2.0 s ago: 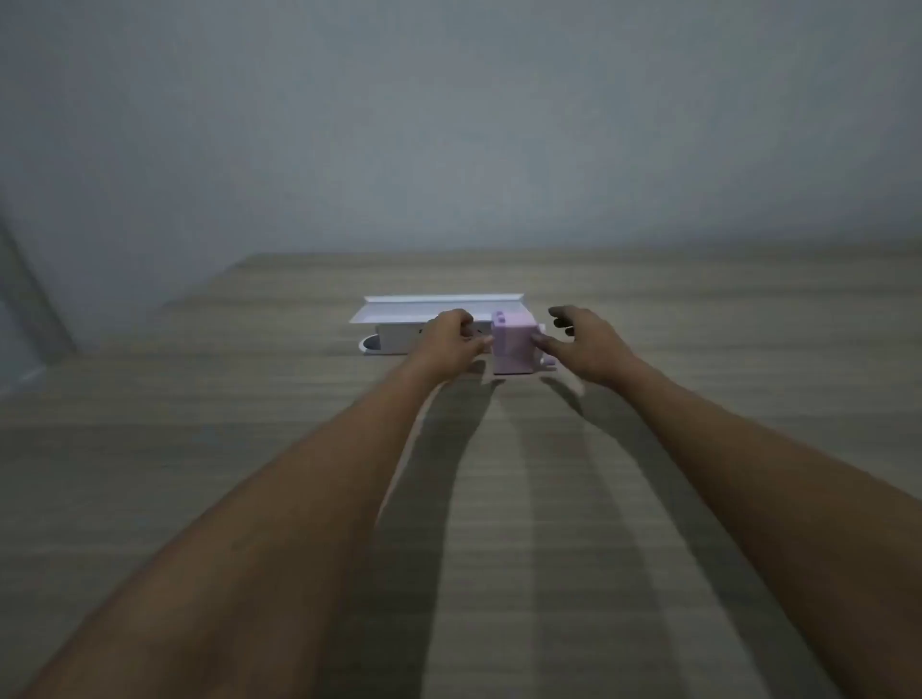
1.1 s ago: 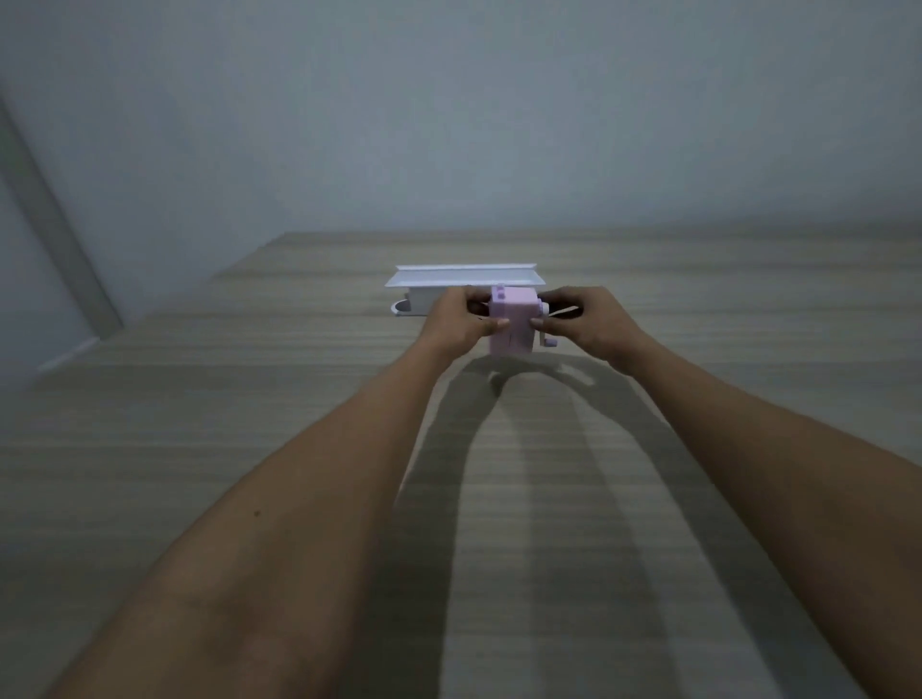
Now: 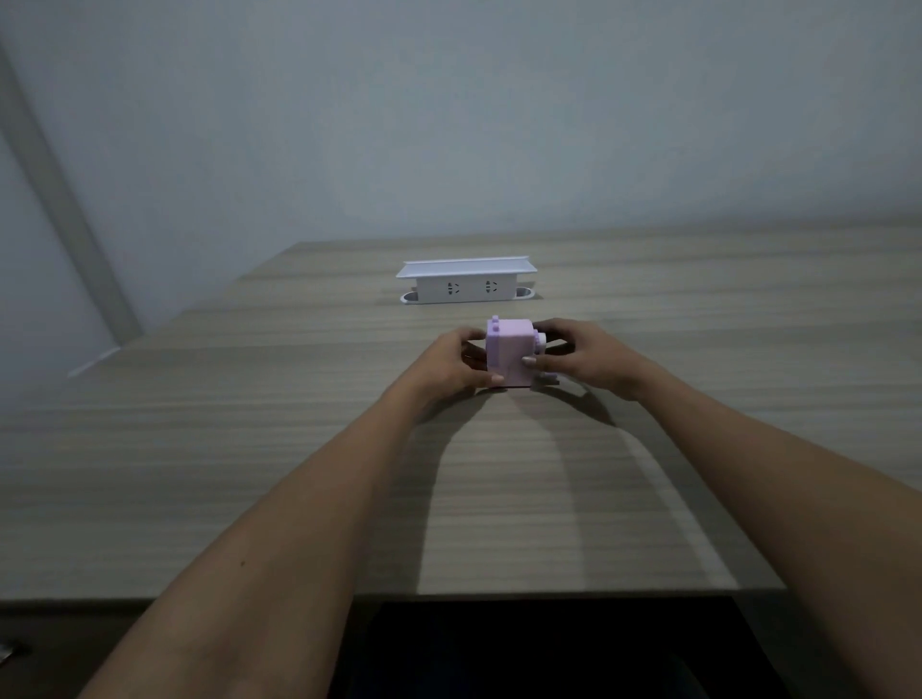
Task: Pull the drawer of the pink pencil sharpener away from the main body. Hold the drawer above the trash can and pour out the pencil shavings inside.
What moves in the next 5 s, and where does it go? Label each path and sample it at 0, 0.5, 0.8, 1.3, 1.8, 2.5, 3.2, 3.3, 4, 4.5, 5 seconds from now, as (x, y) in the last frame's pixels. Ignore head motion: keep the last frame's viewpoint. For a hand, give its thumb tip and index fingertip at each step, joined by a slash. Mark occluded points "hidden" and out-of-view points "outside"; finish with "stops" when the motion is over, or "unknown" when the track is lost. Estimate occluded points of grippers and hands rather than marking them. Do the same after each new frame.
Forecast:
translucent pink shavings drawer: (498, 375) (456, 365) (438, 325) (608, 261) outside outside outside outside outside outside outside
left hand: (495, 386)/(490, 342) (446, 382)/(432, 343) (427, 347)/(412, 310) (589, 292)/(574, 249) outside outside outside outside outside outside outside
right hand: (528, 365)/(525, 331) (529, 362)/(525, 332) (524, 330)/(536, 296) (622, 286)/(613, 261) outside outside outside outside outside outside outside

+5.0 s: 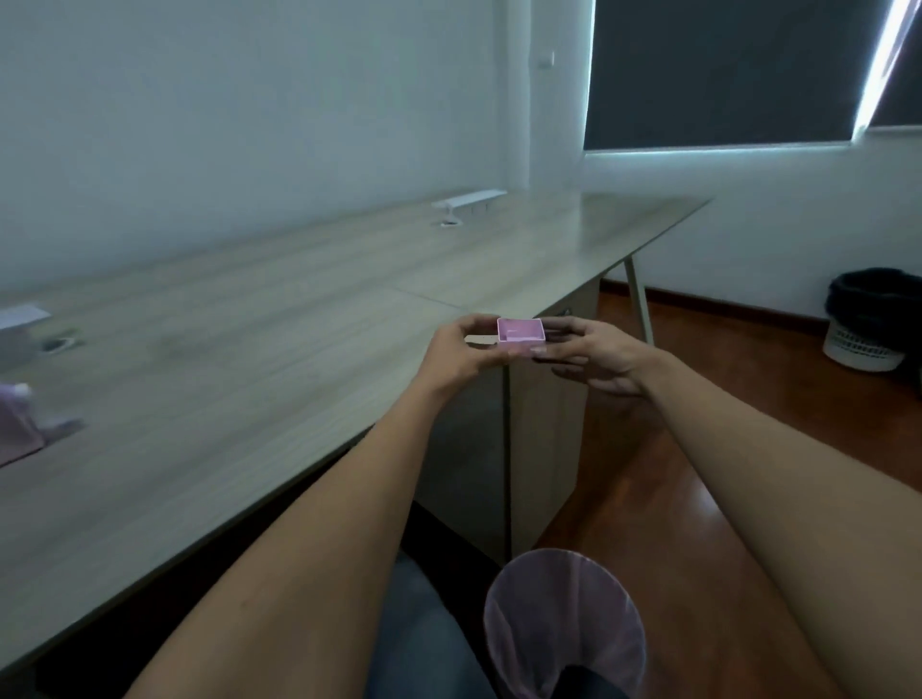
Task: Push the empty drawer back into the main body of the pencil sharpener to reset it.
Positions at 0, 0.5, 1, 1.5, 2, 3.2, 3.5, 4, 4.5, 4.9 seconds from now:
pink pencil sharpener body: (14, 421) (14, 421) (14, 421) (14, 421) (1, 423) (7, 423) (5, 424) (6, 425) (10, 384) (29, 346)
translucent pink shavings drawer: (520, 336) (313, 291) outside outside outside outside outside outside outside (11, 366)
left hand: (522, 355)/(503, 327) (315, 309)/(297, 281) outside outside outside outside outside outside outside (2, 355)/outside
right hand: (541, 364)/(530, 333) (338, 313)/(325, 282) (16, 342)/outside outside outside outside outside (9, 419)/(3, 386) (17, 379)/(2, 353) (40, 339)/(29, 319)

